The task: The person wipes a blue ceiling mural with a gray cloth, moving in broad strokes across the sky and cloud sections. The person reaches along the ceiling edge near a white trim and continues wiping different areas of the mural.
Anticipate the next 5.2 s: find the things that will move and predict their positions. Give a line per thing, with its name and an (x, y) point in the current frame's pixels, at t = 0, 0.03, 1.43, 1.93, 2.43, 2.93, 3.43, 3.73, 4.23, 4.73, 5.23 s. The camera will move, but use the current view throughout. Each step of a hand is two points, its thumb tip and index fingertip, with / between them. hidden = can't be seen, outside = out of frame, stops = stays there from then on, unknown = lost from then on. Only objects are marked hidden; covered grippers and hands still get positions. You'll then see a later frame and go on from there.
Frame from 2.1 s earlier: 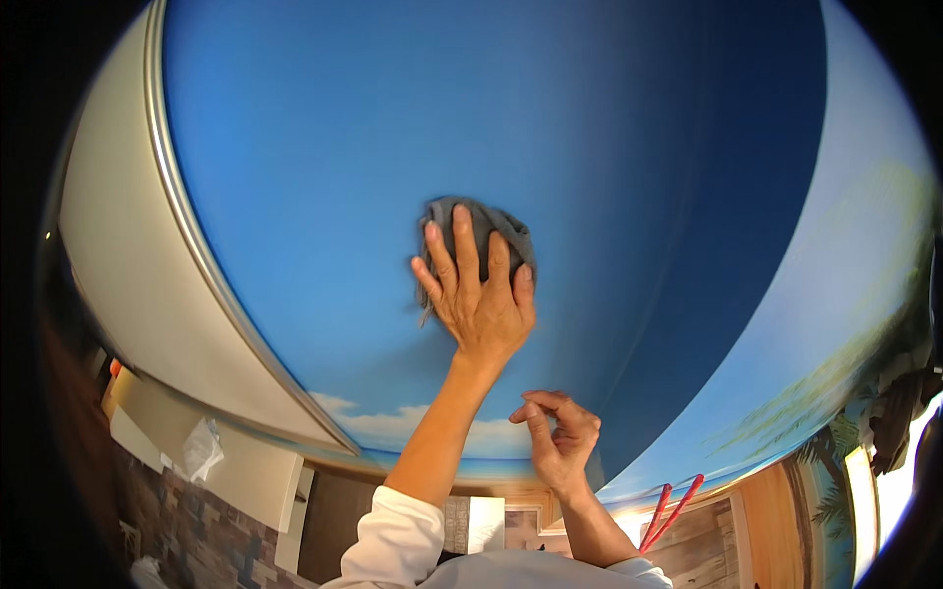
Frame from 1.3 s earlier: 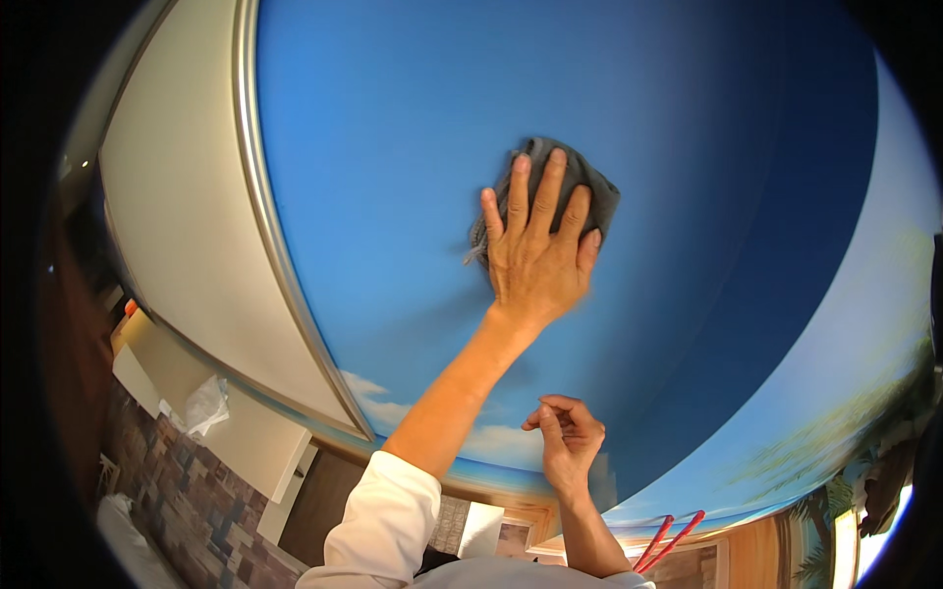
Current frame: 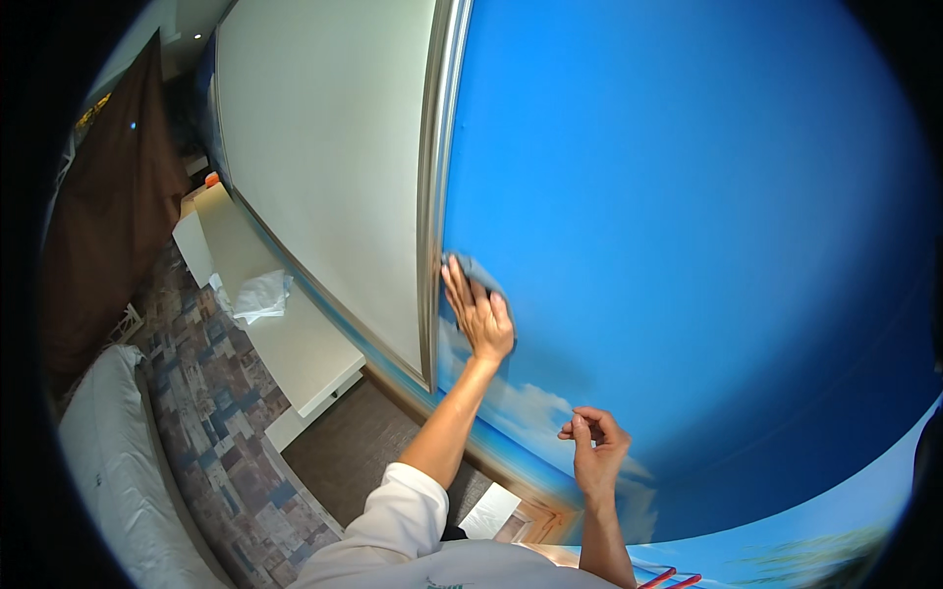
gray cloth: (476, 286) (478, 299) (578, 296) (660, 300) (731, 259) (611, 293) (731, 370) (754, 293) (847, 300) (704, 432) (699, 395)
left hand: (498, 288)/(469, 254) (495, 302)/(466, 270) (608, 317)/(592, 275) (683, 334)/(676, 299) (749, 304)/(755, 260) (646, 325)/(631, 298) (735, 401)/(754, 378) (767, 334)/(776, 300) (850, 341)/(868, 318) (706, 455)/(718, 443) (699, 423)/(712, 411)
right hand: (577, 416)/(574, 412) (577, 417)/(574, 412) (590, 430)/(589, 425) (601, 436)/(601, 430) (620, 441)/(619, 435) (620, 459)/(621, 451) (645, 467)/(645, 461) (656, 471)/(655, 465) (665, 474)/(662, 469) (665, 482)/(665, 477) (660, 493)/(661, 487)

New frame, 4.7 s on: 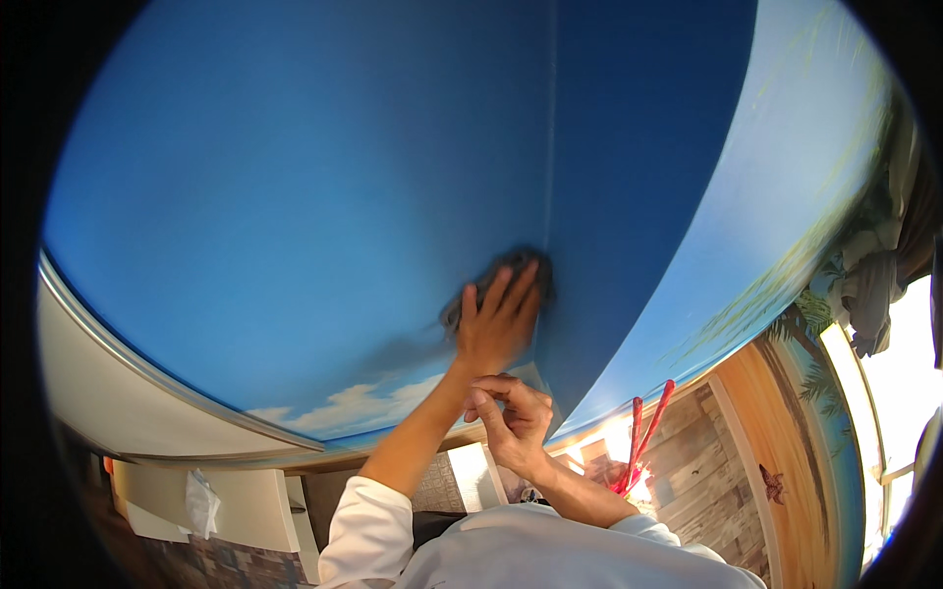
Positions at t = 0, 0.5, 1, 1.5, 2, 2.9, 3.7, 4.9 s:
gray cloth: (502, 289) (445, 274) (469, 341) (338, 280) (398, 338) (313, 269) (246, 335) (326, 416)
left hand: (529, 304)/(530, 284) (475, 295)/(474, 274) (487, 353)/(490, 340) (380, 290)/(351, 272) (431, 344)/(420, 328) (357, 269)/(330, 252) (267, 325)/(238, 315) (315, 415)/(312, 422)
right hand: (476, 391)/(471, 386) (484, 402)/(480, 395) (456, 405)/(451, 400) (445, 406)/(439, 401) (433, 408)/(428, 404) (411, 400)/(405, 396) (396, 394)/(391, 390) (400, 421)/(397, 418)

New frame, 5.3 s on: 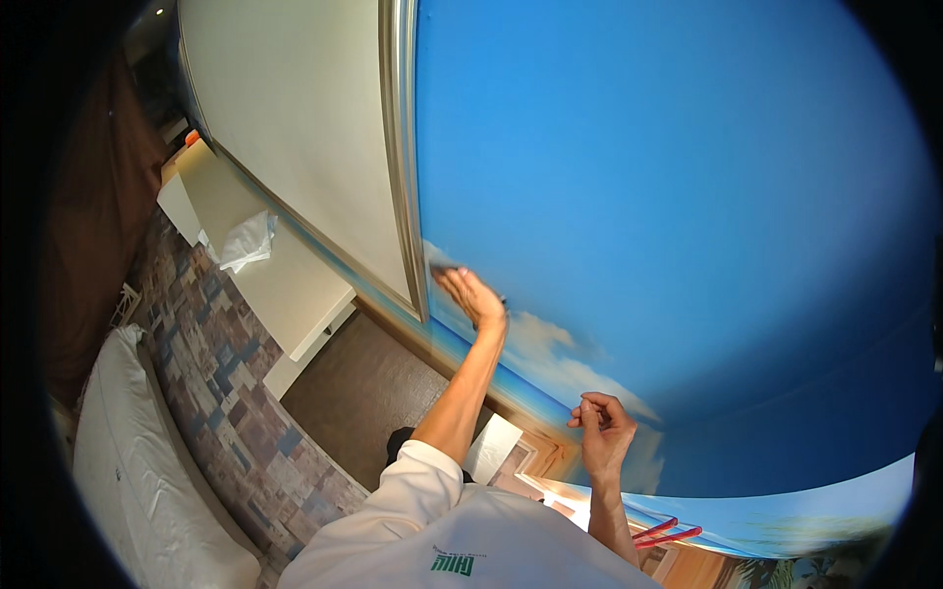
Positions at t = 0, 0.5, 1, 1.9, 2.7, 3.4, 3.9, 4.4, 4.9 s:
gray cloth: (463, 283) (462, 288) (531, 276) (571, 254) (617, 283) (682, 321) (619, 386) (773, 350) (628, 412)
left hand: (457, 267)/(436, 265) (462, 271)/(439, 266) (519, 249)/(514, 249) (557, 228)/(539, 246) (607, 278)/(586, 295) (675, 313)/(649, 328) (624, 380)/(607, 386) (771, 338)/(753, 345) (629, 409)/(626, 409)
right hand: (584, 402)/(582, 398) (552, 397)/(550, 392) (526, 339)/(523, 329) (572, 271)/(565, 258) (630, 302)/(620, 294) (694, 344)/(685, 336) (623, 394)/(618, 394) (749, 369)/(779, 353) (611, 424)/(635, 413)

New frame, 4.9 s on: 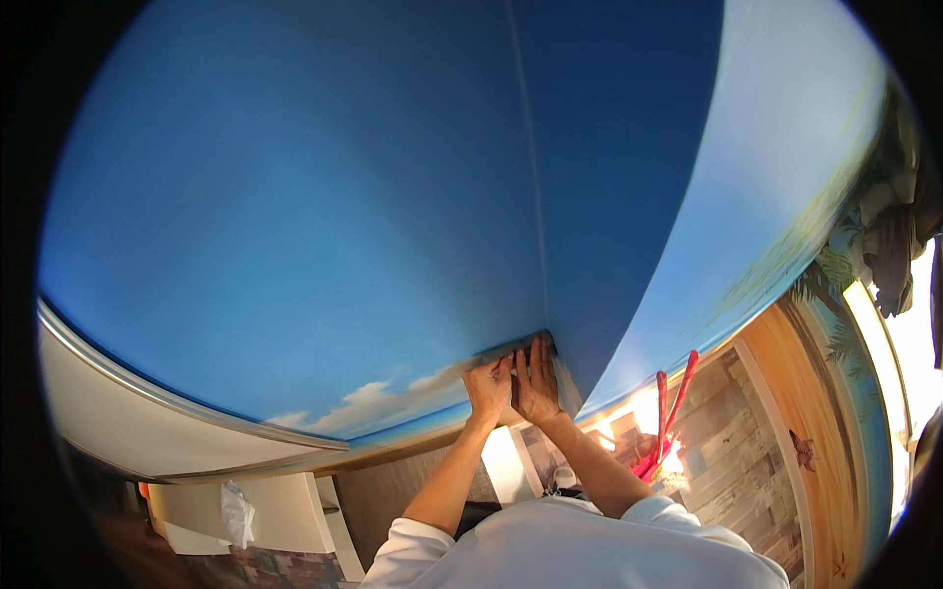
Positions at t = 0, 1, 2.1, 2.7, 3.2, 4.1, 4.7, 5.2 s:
gray cloth: (513, 355) (423, 75) (433, 146) (434, 276) (401, 216) (235, 227) (201, 233) (147, 270)
left hand: (507, 354)/(507, 355) (311, 288)/(313, 284) (277, 352)/(280, 344) (446, 327)/(442, 303) (440, 228)/(417, 193) (284, 214)/(247, 190) (234, 225)/(208, 194) (178, 250)/(150, 224)
right hand: (516, 375)/(520, 348) (352, 141)/(364, 66) (365, 205)/(374, 137) (410, 327)/(401, 280) (470, 334)/(443, 334) (391, 330)/(368, 332) (374, 338)/(352, 340) (360, 340)/(338, 342)

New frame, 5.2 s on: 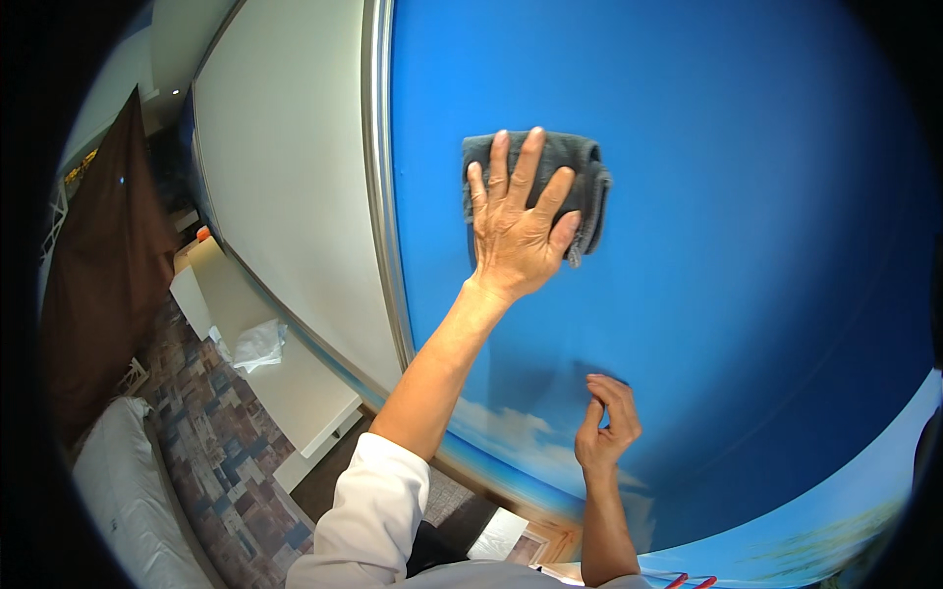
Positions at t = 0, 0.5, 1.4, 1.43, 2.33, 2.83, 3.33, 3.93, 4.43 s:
gray cloth: (536, 190) (505, 188) (445, 324) (446, 335) (533, 342) (623, 291) (655, 330) (668, 426) (808, 280)
left hand: (581, 217)/(576, 172) (541, 206)/(530, 170) (463, 328)/(444, 296) (463, 340)/(444, 310) (579, 364)/(562, 338) (663, 336)/(652, 302) (679, 371)/(686, 343) (678, 454)/(692, 440) (817, 332)/(840, 304)
right hand: (600, 396)/(592, 385) (601, 397)/(592, 386) (587, 402)/(578, 395) (586, 402)/(577, 396) (611, 428)/(603, 422) (625, 438)/(620, 429) (652, 456)/(648, 447) (674, 479)/(674, 469) (663, 495)/(661, 486)

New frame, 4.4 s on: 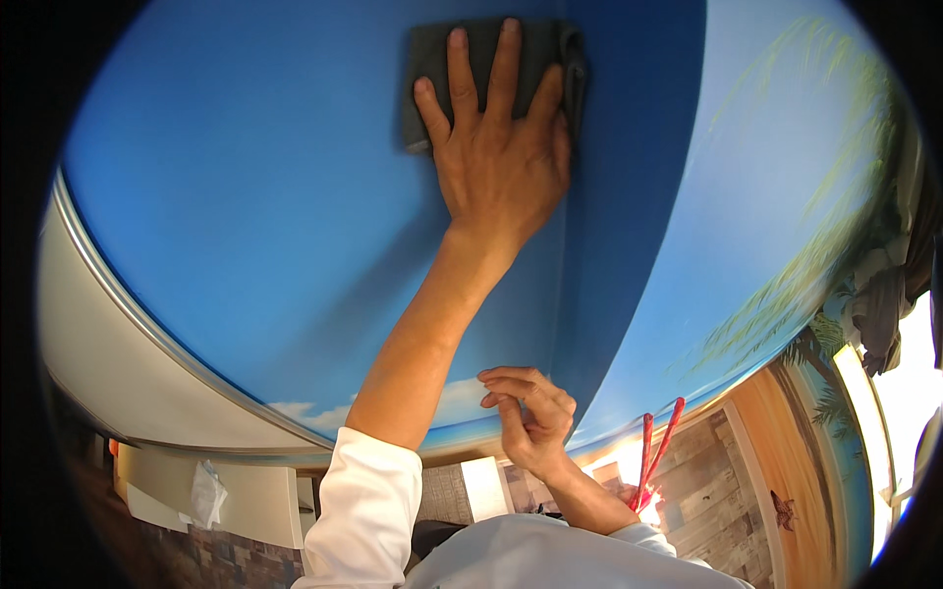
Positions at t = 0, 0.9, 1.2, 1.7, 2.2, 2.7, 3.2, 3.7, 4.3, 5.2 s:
gray cloth: (494, 85) (507, 326) (455, 289) (415, 319) (407, 379) (316, 313) (285, 348) (304, 381) (284, 382) (368, 433)
left hand: (552, 125)/(558, 78) (524, 345)/(525, 325) (489, 296)/(478, 277) (451, 319)/(433, 304) (435, 377)/(423, 372) (345, 311)/(328, 302) (312, 339)/(279, 321) (310, 373)/(287, 374) (296, 378)/(269, 373) (363, 432)/(368, 436)
right hand: (510, 389)/(493, 386) (467, 433)/(450, 425) (444, 433)/(429, 427) (443, 425)/(425, 423) (449, 388)/(431, 384) (423, 392)/(407, 391) (403, 409)/(387, 409) (391, 430)/(376, 432) (400, 433)/(388, 439) (435, 442)/(426, 444)

